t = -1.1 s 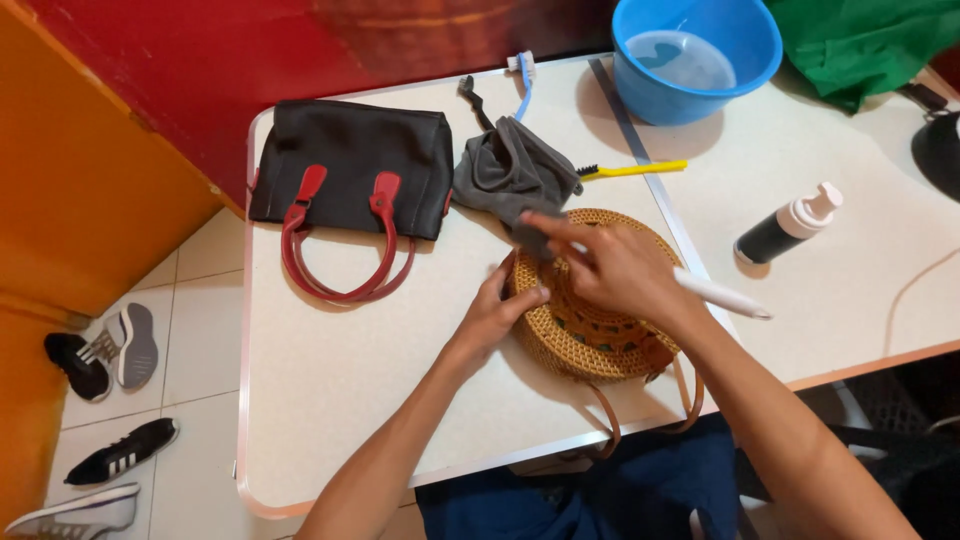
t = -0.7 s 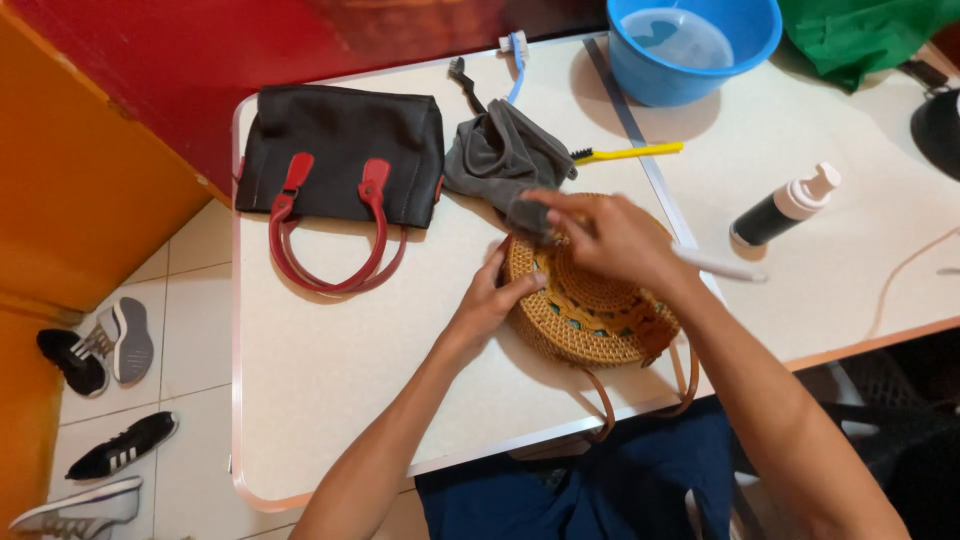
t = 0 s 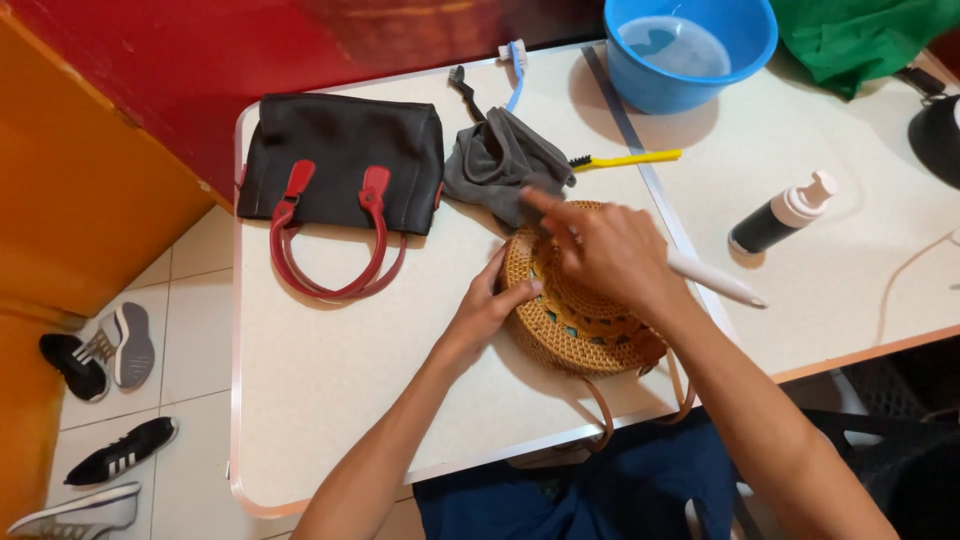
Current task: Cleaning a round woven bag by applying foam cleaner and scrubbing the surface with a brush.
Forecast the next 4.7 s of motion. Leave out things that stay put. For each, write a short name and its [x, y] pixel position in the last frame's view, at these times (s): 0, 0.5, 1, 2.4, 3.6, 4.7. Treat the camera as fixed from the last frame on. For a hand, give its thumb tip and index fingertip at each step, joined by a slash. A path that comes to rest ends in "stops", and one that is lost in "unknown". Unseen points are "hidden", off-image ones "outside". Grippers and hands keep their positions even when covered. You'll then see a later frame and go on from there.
white-handled scrub brush with gray head: [638, 251] [634, 251] [634, 252] [705, 138] [690, 140] [690, 140]
gray cloth: [502, 165] [502, 165] [502, 165] [502, 165] [500, 172] [497, 187]
right hand: [557, 222]/[529, 194] [565, 210]/[553, 176] [565, 210]/[552, 179] [697, 114]/[755, 34] [543, 174]/[537, 170] [545, 214]/[557, 210]

